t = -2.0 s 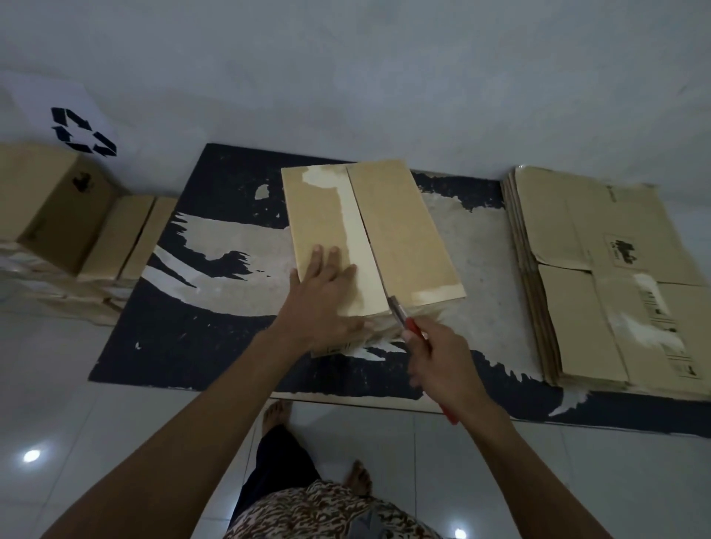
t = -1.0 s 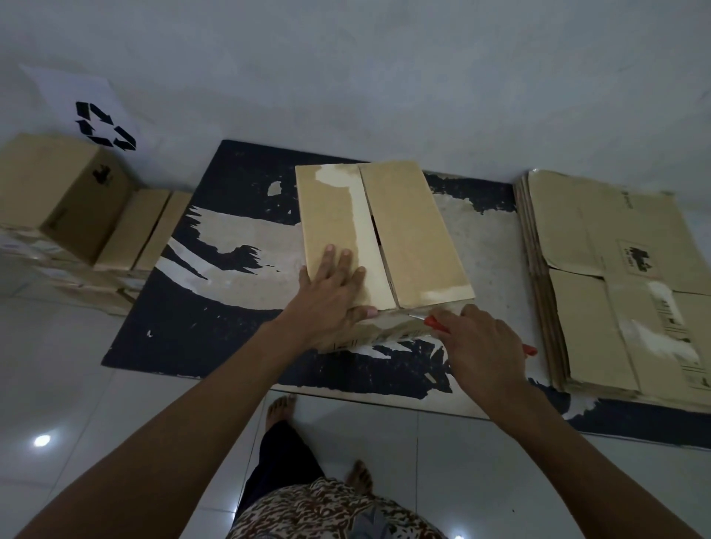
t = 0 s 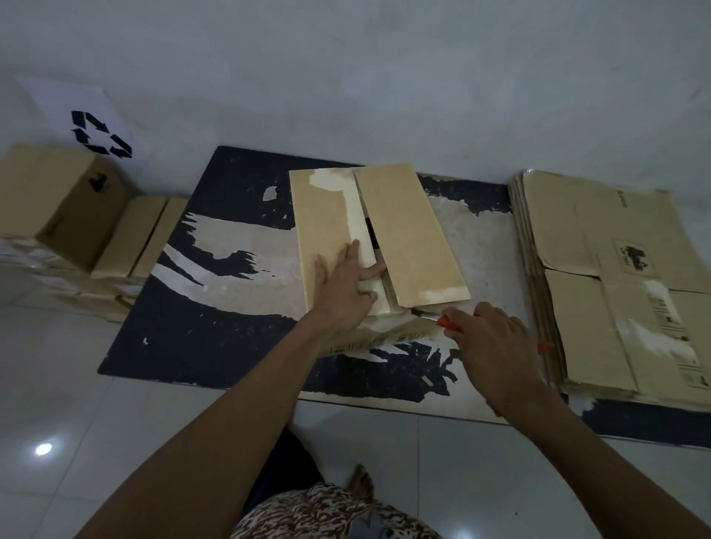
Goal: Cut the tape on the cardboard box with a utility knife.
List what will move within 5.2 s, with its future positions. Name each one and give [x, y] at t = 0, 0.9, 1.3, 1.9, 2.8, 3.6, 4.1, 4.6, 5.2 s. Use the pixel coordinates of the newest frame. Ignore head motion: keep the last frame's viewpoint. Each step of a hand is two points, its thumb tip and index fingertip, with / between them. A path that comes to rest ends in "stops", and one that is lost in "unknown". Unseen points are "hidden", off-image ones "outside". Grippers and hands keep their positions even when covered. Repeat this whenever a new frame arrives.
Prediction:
cardboard box with torn pale strip and white labels: [378, 247] [374, 244] [382, 223] [374, 238] [372, 230] stops
red utility knife: [450, 323] [350, 268] [417, 261] [432, 245] [441, 322] [453, 327] [452, 337] [454, 339] [483, 349]
left hand: [371, 291]/[384, 257] [333, 194]/[327, 165] [330, 199]/[303, 187] [364, 297]/[355, 288] [328, 282]/[326, 257] [327, 275]/[325, 260] [361, 261]/[350, 275] [385, 250]/[372, 264] [391, 231]/[386, 248]
right hand: [461, 351]/[451, 322] [300, 310]/[362, 269] [404, 283]/[426, 257] [390, 262]/[433, 253] [356, 302]/[377, 311] [372, 296]/[393, 308] [372, 302]/[392, 316] [371, 302]/[391, 315] [396, 317]/[415, 325]

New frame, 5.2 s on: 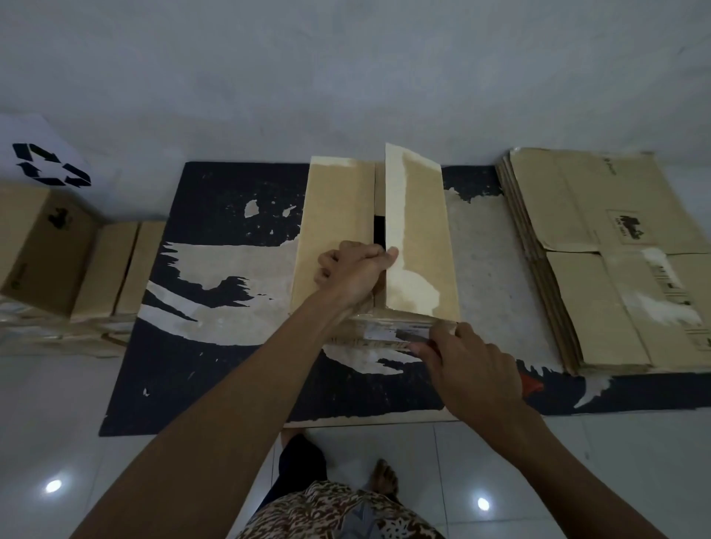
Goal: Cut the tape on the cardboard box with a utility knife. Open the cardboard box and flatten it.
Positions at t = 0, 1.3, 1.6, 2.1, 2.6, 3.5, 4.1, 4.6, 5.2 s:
cardboard box with torn pale strip and white labels: [378, 247] [341, 243] [347, 247] [368, 254] [347, 256] [348, 271] [348, 254] [346, 235] [317, 256]
red utility knife: [527, 383] [461, 327] stops
left hand: [395, 247]/[391, 264] [230, 247]/[232, 223] [263, 274]/[255, 252] [355, 242]/[348, 239] [350, 331]/[352, 322] [376, 189]/[368, 152] [445, 211]/[427, 209] [390, 188]/[394, 191] [252, 197]/[266, 205]
right hand: [416, 341]/[432, 340] [401, 254]/[396, 242] [399, 255]/[404, 257] [463, 277]/[474, 295] [439, 308]/[437, 303] [430, 300]/[453, 253] [427, 289]/[453, 256] [462, 269]/[456, 276] [401, 264]/[402, 286]

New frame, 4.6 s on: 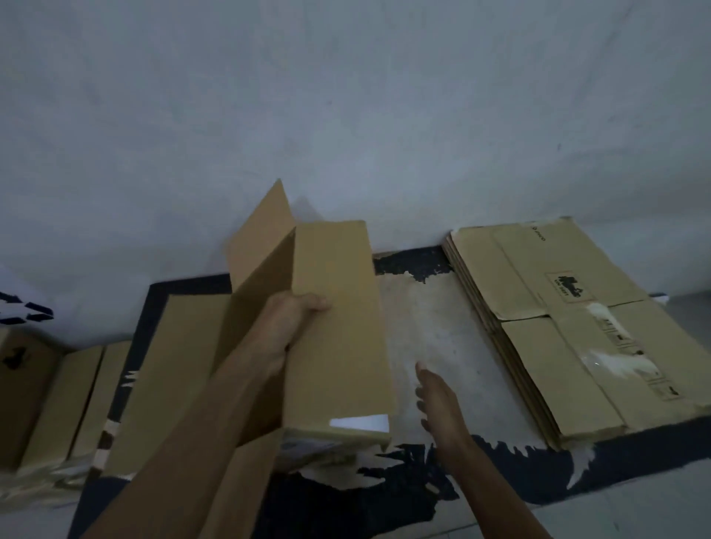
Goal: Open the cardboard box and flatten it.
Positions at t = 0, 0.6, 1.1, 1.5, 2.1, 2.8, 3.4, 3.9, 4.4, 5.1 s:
cardboard box with torn pale strip and white labels: [294, 356] [267, 384] [247, 385] [248, 387] [252, 383] [258, 350] [265, 350] [274, 374] stops
left hand: [330, 306]/[336, 305] [196, 340]/[203, 357] [187, 344]/[214, 350] [189, 341]/[218, 339] [190, 334]/[213, 328] [189, 349]/[187, 363] [200, 328]/[143, 317] [213, 366]/[171, 364] [278, 413]/[267, 393] [255, 450]/[230, 425]
right hand: [415, 364]/[416, 367] [353, 374]/[362, 390] [237, 382]/[279, 316] [238, 369]/[298, 303] [265, 360]/[289, 360] [316, 305]/[320, 304] [334, 315]/[367, 300] [301, 380]/[309, 352] [287, 408]/[303, 374] [280, 446]/[300, 406]

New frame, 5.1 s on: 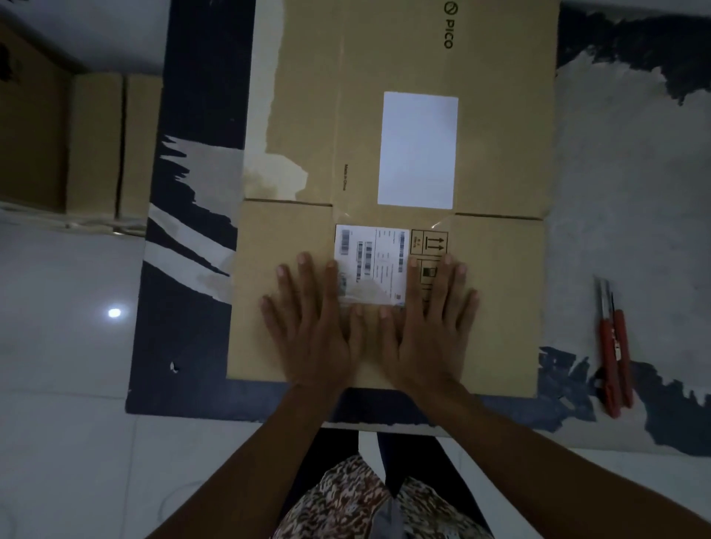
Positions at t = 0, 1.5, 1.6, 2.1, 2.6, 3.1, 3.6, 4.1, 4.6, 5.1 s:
cardboard box with torn pale strip and white labels: [391, 211] [393, 209] [392, 202] [391, 206] [397, 205] [393, 199] [389, 206] [391, 209] [385, 232] [388, 255]
left hand: [356, 306]/[323, 263] [365, 178]/[353, 136] [361, 157]/[352, 142] [380, 81]/[366, 38] [370, 100]/[362, 78] [356, 45]/[341, 10] [376, 67]/[375, 39] [346, 124]/[319, 76] [319, 123]/[308, 102] [283, 226]/[241, 219]
right hand: [387, 308]/[421, 265] [407, 111]/[434, 80] [405, 107]/[433, 66] [403, 124]/[429, 85] [391, 24]/[400, 3] [400, 36]/[412, 3] [421, 54]/[439, 12] [444, 96]/[470, 53] [458, 163]/[485, 120] [507, 244]/[549, 230]

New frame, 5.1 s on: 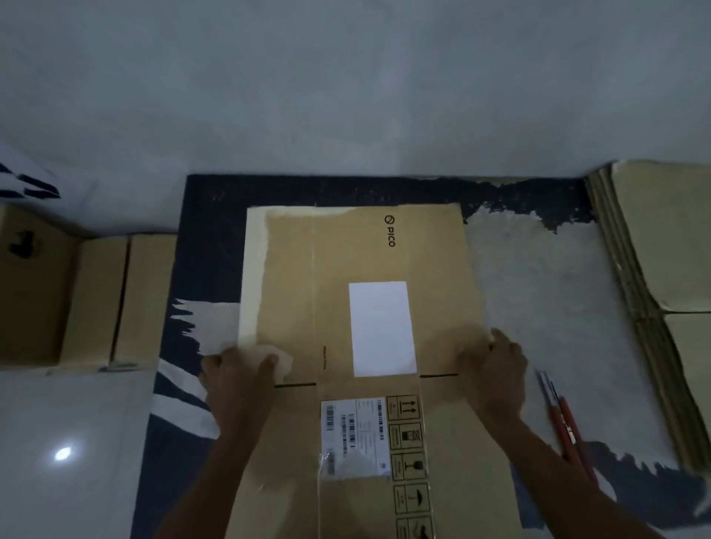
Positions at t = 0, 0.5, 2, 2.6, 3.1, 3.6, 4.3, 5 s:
cardboard box with torn pale strip and white labels: [367, 372] [371, 383] outside outside outside outside outside outside
left hand: [275, 359]/[238, 356] [266, 339]/[257, 324] outside outside [667, 291]/[634, 270] [663, 288]/[629, 268] [687, 409]/[669, 390] outside
right hand: [461, 351]/[491, 334] [483, 345]/[482, 351] outside outside outside outside outside outside

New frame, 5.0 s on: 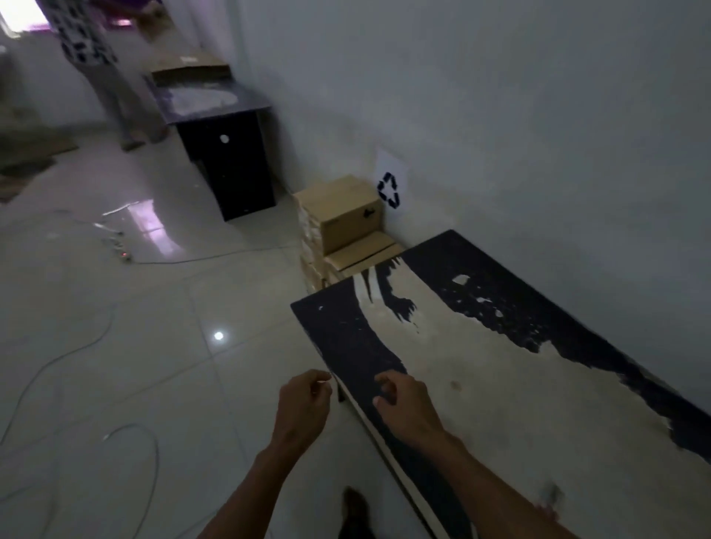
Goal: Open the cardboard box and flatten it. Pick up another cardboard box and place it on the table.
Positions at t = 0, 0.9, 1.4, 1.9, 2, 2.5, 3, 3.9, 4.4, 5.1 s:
taped cardboard box with black hazard mark: [339, 211] [339, 211] [339, 211] [339, 211] [339, 211] [336, 214] [334, 203] [321, 238] [398, 294] [508, 322]
left hand: [323, 383]/[330, 377] [247, 250]/[252, 250] [251, 208]/[255, 209] [286, 185]/[287, 185] [292, 186]/[291, 186] [319, 192]/[317, 200] [317, 174]/[321, 189] [302, 177]/[307, 208] [356, 223]/[385, 252] [454, 299]/[509, 247]
right hand: [374, 397]/[377, 375] [282, 259]/[286, 255] [283, 224]/[288, 225] [314, 205]/[322, 208] [318, 206]/[326, 210] [327, 204]/[342, 217] [326, 194]/[341, 209] [270, 222]/[296, 250] [362, 310]/[394, 334] [537, 370]/[492, 350]

